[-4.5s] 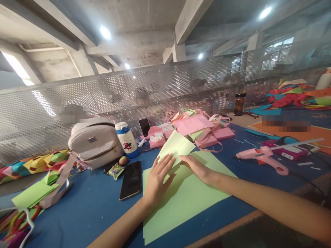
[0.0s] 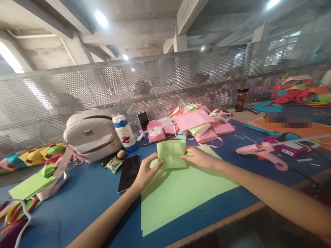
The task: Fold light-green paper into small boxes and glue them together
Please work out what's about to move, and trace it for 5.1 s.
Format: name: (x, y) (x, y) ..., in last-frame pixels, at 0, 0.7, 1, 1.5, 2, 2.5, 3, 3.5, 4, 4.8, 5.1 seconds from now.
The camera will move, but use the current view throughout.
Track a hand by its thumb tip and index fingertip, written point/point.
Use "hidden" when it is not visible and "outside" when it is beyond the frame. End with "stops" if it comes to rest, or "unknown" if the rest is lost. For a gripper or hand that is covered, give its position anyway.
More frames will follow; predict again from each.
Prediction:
left hand: (164, 160)/(166, 159) (166, 164)/(164, 162) (166, 163)/(163, 159) (170, 170)/(169, 153) (168, 169)/(170, 159) (166, 161)/(163, 153) (168, 164)/(164, 153) (170, 172)/(171, 163) (169, 172)/(170, 168) stops
right hand: (179, 157)/(177, 159) (178, 156)/(176, 155) (179, 153)/(175, 148) (180, 153)/(179, 149) (181, 153)/(182, 142) (178, 157)/(174, 150) (178, 155)/(174, 151) (178, 172)/(170, 163) (177, 171)/(171, 167) (176, 166)/(174, 169) (177, 166)/(176, 167)

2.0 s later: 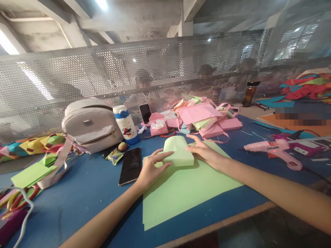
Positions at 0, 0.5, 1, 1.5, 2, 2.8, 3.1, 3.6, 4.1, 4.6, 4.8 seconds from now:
folded light-green paper box: (178, 152) (173, 149) (172, 147) (173, 152) (172, 152) (173, 152) (172, 152) (168, 142) (173, 143) (180, 143) (182, 143)
left hand: (171, 164)/(173, 153) (169, 155)/(166, 146) (171, 158)/(167, 147) (173, 166)/(174, 157) (172, 167)/(173, 162) (174, 166)/(174, 162) (173, 165)/(174, 162) (165, 153)/(163, 147) (165, 153)/(167, 147) (174, 162)/(179, 150) (173, 161)/(179, 150)
right hand: (185, 147)/(186, 136) (183, 152)/(178, 144) (182, 149)/(178, 145) (181, 166)/(173, 157) (180, 165)/(174, 162) (179, 161)/(177, 163) (181, 160)/(179, 162) (185, 145)/(184, 143) (182, 152)/(183, 152) (179, 155)/(178, 155) (176, 163)/(178, 161)

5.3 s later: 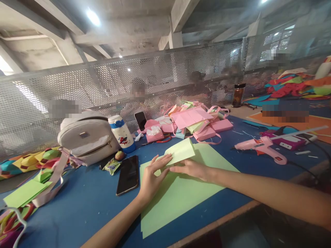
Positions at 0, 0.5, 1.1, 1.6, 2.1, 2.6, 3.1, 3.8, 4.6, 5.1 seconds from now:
folded light-green paper box: (179, 152) (177, 150) (175, 150) (171, 148) (174, 146) (177, 146) (176, 146) (174, 156) (174, 148) (174, 152)
left hand: (170, 167)/(173, 157) (171, 167)/(172, 156) (169, 167)/(170, 152) (168, 166)/(170, 152) (169, 168)/(174, 154) (169, 167)/(174, 155) (169, 166)/(174, 157) (167, 165)/(174, 160) (168, 164)/(170, 163) (169, 167)/(174, 166)
right hand: (169, 169)/(164, 168) (170, 166)/(167, 170) (169, 175)/(164, 170) (171, 162)/(169, 166) (171, 161)/(168, 165) (170, 160)/(170, 161) (169, 160)/(172, 161) (171, 161)/(172, 161) (174, 158)/(176, 159) (172, 164)/(175, 165)

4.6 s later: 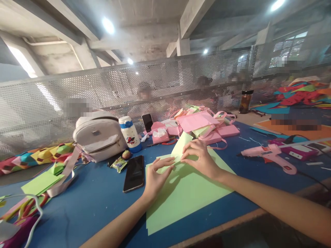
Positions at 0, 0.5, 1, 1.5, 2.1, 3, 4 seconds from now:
folded light-green paper box: (180, 149) (180, 154) (178, 164) (177, 158) (176, 155) (177, 156) (181, 147)
left hand: (174, 165)/(176, 164) (175, 168)/(180, 167) (177, 170)/(181, 163) (177, 167)/(165, 145) (173, 161)/(160, 147) (176, 165)/(170, 152) (170, 159)/(168, 154)

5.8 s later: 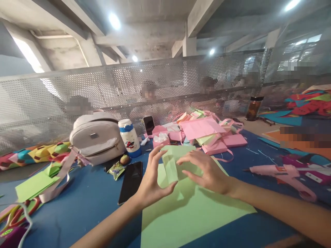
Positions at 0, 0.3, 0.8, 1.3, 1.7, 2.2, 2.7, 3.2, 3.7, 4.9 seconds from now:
folded light-green paper box: (177, 164) (189, 171) (189, 169) (184, 169) (167, 181) (164, 184) (164, 184) (161, 174) (158, 169) (176, 152)
left hand: (175, 180)/(168, 151) (175, 189)/(172, 142) (172, 168)/(173, 170) (171, 153)/(172, 159) (170, 160)/(170, 165) (170, 162)/(170, 169) (170, 161)/(169, 168) (174, 163)/(174, 163) (180, 175)/(181, 154) (173, 172)/(161, 152)
right hand: (184, 169)/(178, 165) (187, 164)/(184, 158) (190, 164)/(187, 163) (187, 178)/(184, 174) (188, 163)/(181, 154) (178, 171)/(177, 170) (178, 172)/(180, 172) (178, 168)/(182, 171) (179, 168)/(181, 171) (185, 164)/(185, 168)

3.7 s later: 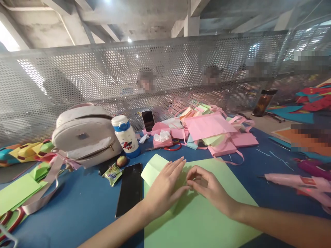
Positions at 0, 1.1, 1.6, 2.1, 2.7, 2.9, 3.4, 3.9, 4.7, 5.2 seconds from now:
folded light-green paper box: (161, 179) (182, 157) (176, 164) (178, 163) (187, 162) (185, 165) (181, 164) (196, 167) (191, 165) (193, 165)
left hand: (188, 186)/(188, 161) (179, 182)/(164, 157) (177, 177)/(162, 155) (183, 183)/(164, 156) (175, 184)/(181, 164) (179, 186)/(174, 161) (188, 193)/(164, 153) (194, 201)/(178, 154) (183, 179)/(173, 157) (180, 175)/(173, 157)
right hand: (187, 179)/(189, 181) (194, 175)/(194, 179) (191, 182)/(193, 174) (185, 184)/(178, 184) (184, 193)/(175, 180) (183, 194)/(176, 186) (188, 184)/(182, 181) (191, 193)/(181, 170) (198, 162)/(204, 146) (193, 173)/(192, 174)

